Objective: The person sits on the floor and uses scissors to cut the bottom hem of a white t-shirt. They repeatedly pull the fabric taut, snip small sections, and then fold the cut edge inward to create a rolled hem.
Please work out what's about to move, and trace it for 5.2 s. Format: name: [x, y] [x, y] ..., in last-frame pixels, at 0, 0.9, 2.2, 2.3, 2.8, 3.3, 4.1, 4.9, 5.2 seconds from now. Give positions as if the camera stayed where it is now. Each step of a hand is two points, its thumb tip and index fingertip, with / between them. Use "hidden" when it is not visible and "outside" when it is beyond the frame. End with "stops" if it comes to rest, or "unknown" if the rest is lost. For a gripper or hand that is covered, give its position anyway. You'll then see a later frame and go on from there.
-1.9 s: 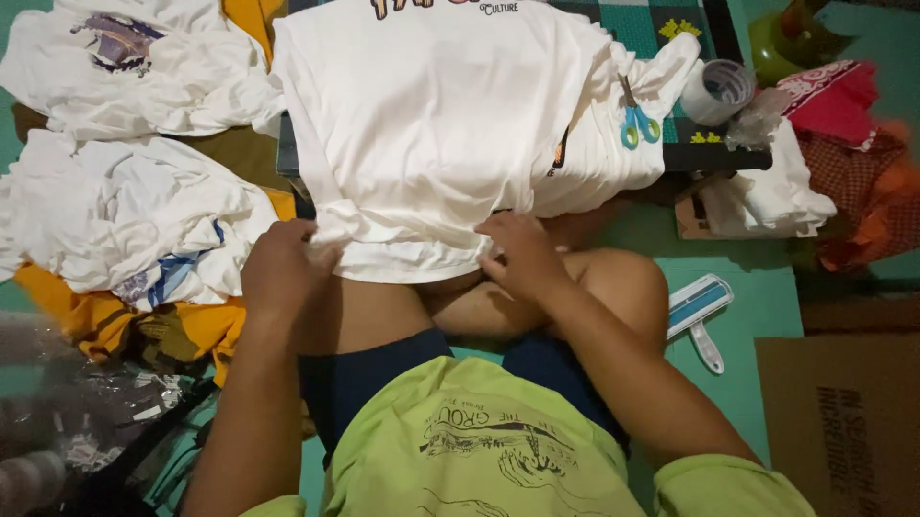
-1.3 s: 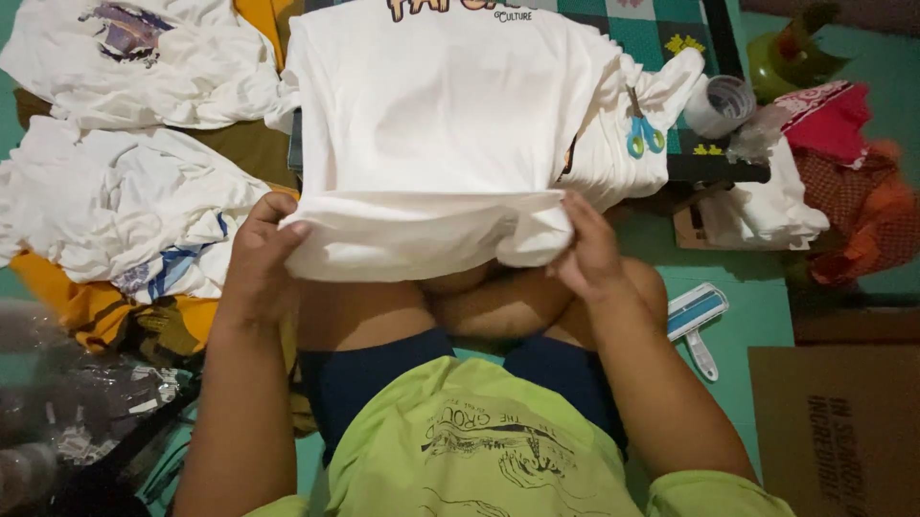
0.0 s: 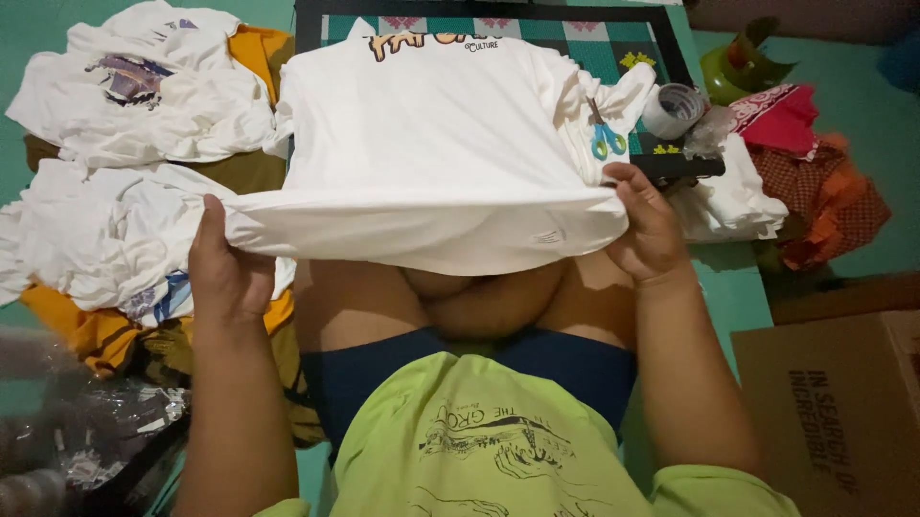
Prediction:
white t-shirt with colorful Papuan portrait print: [431, 151] [424, 151] [417, 143] [415, 143] [413, 144] [416, 142] [421, 146] stops
blue-handled scissors: [604, 132] [604, 132] [604, 132] [604, 132] [604, 132] [604, 132] [597, 131] [515, 206] [444, 276]
left hand: [207, 196]/[234, 197] [216, 212]/[232, 212] [384, 246]/[372, 200] [384, 247]/[377, 202] [400, 243]/[403, 228] [394, 240]/[392, 236] [372, 233]/[376, 226] [378, 229]/[383, 220] [380, 229]/[388, 222]
right hand: [622, 185]/[610, 172] [637, 184]/[627, 170] [397, 238]/[405, 228] [400, 232]/[404, 230] [403, 234]/[402, 238] [422, 227]/[421, 229] [605, 152]/[618, 130] [499, 233]/[502, 204] [459, 304]/[443, 297]

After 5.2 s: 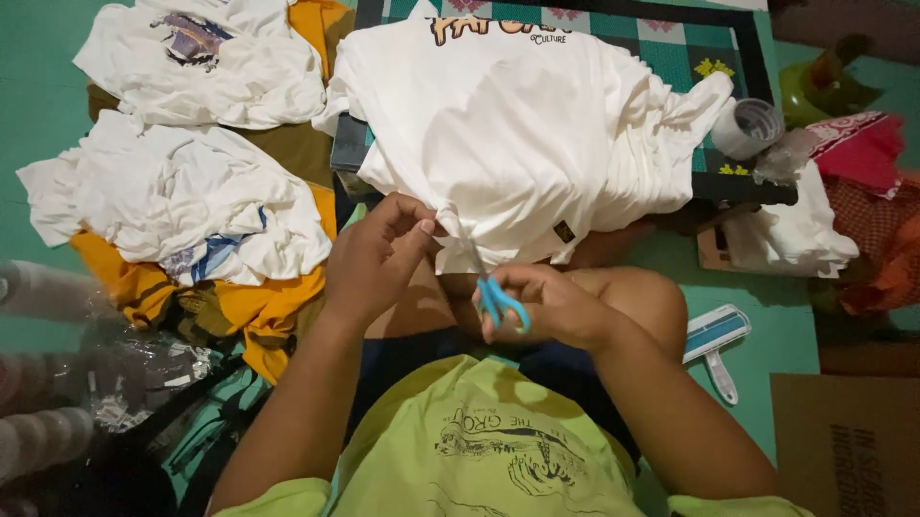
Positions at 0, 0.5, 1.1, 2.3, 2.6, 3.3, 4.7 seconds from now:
blue-handled scissors: [490, 287] [467, 271] [462, 264] [698, 166] stops
left hand: [426, 226]/[435, 220] [426, 226]/[432, 223] [437, 234]/[443, 231] [438, 239]/[441, 234] [409, 211]/[421, 217] [365, 206]/[388, 204] [322, 212]/[346, 194]
right hand: [499, 316]/[481, 304] [480, 293]/[461, 292] [474, 286]/[455, 282] [530, 247]/[523, 242] [474, 265]/[466, 246] [480, 262]/[491, 256] [609, 265]/[611, 213]

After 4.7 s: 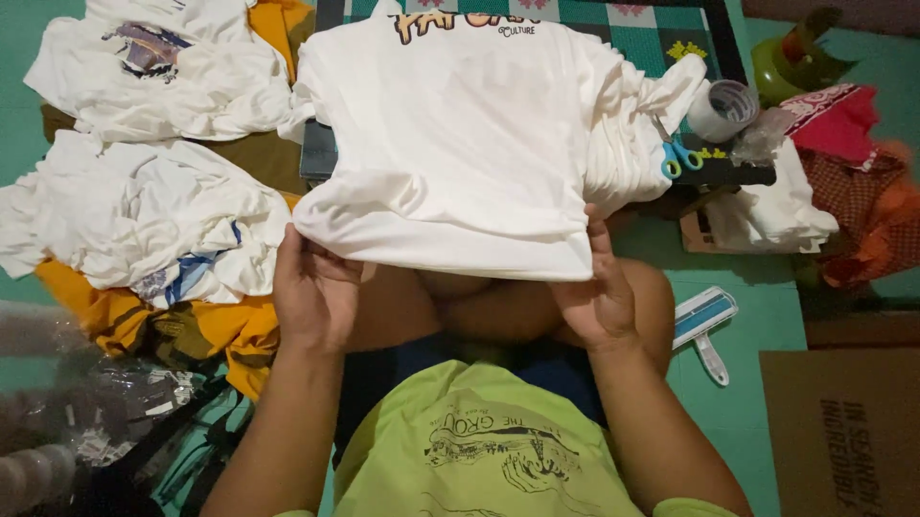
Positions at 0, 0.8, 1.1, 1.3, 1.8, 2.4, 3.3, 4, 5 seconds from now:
white t-shirt with colorful Papuan portrait print: [448, 146] [456, 140] [457, 144] [452, 144] [457, 146] [458, 147] [463, 146] [464, 147] [472, 132]
left hand: [291, 226]/[315, 205] [278, 228]/[296, 204] [279, 234]/[294, 212] [260, 227]/[279, 202] [262, 228]/[280, 206] [257, 233]/[277, 208] [267, 233]/[282, 213] [269, 228]/[286, 209] [527, 247]/[530, 227]
right hand: [591, 259]/[590, 206] [625, 224]/[631, 192] [592, 231]/[588, 212] [582, 245]/[601, 219] [635, 233]/[646, 205] [635, 248]/[642, 216] [613, 251]/[634, 229] [650, 239]/[653, 231] [547, 237]/[562, 219]

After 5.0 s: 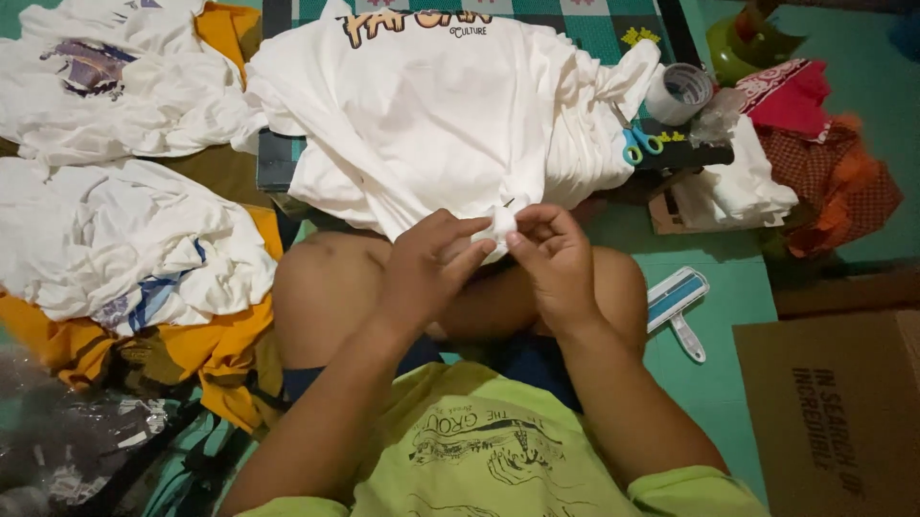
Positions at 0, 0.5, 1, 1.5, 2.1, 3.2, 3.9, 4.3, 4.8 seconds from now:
white t-shirt with colorful Papuan portrait print: [424, 132] [427, 135] [429, 163] [419, 156] [373, 165] [470, 215] [485, 202] [462, 209] [454, 215]
left hand: [489, 244]/[490, 224] [460, 232]/[459, 231] [269, 291]/[253, 276] [341, 212]/[338, 205] [337, 126]/[352, 141] [405, 169]/[413, 145] [437, 232]/[432, 202] [381, 156]/[391, 145] [379, 129]/[381, 121]
right hand: [509, 233]/[523, 213] [490, 233]/[501, 218] [601, 232]/[606, 223] [530, 91]/[547, 94] [408, 255]/[411, 248] [532, 118]/[538, 157] [549, 118]/[533, 108] [528, 194]/[525, 190] [500, 247]/[492, 235]

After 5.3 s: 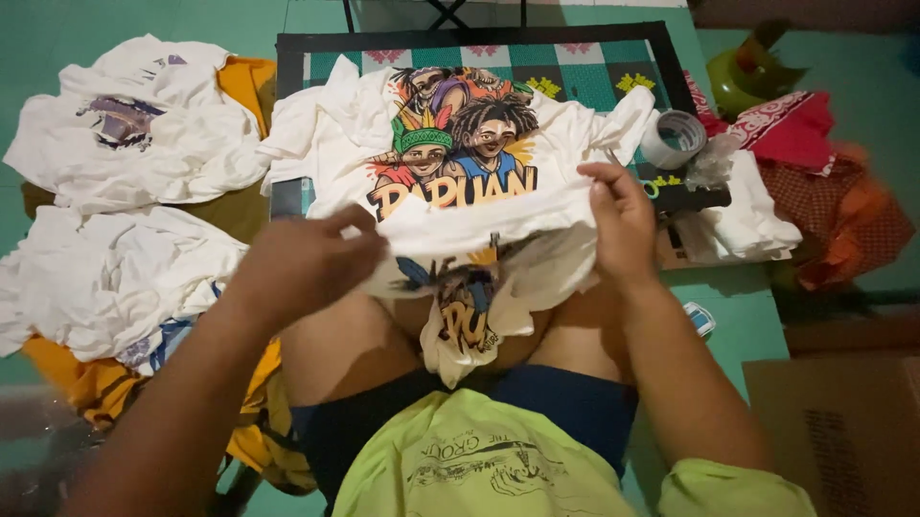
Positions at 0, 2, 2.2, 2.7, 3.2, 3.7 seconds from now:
white t-shirt with colorful Papuan portrait print: [477, 266] [389, 158] [390, 188] [397, 193] [395, 182] [390, 180]
left hand: [373, 260]/[377, 251] outside outside/[54, 4] [201, 28]/outside [506, 126]/[505, 116] [469, 70]/[469, 88]
right hand: [599, 184]/[583, 168] outside [654, 7]/[654, 17] [539, 28]/[548, 42] [536, 24]/[539, 36] [535, 25]/[538, 37]

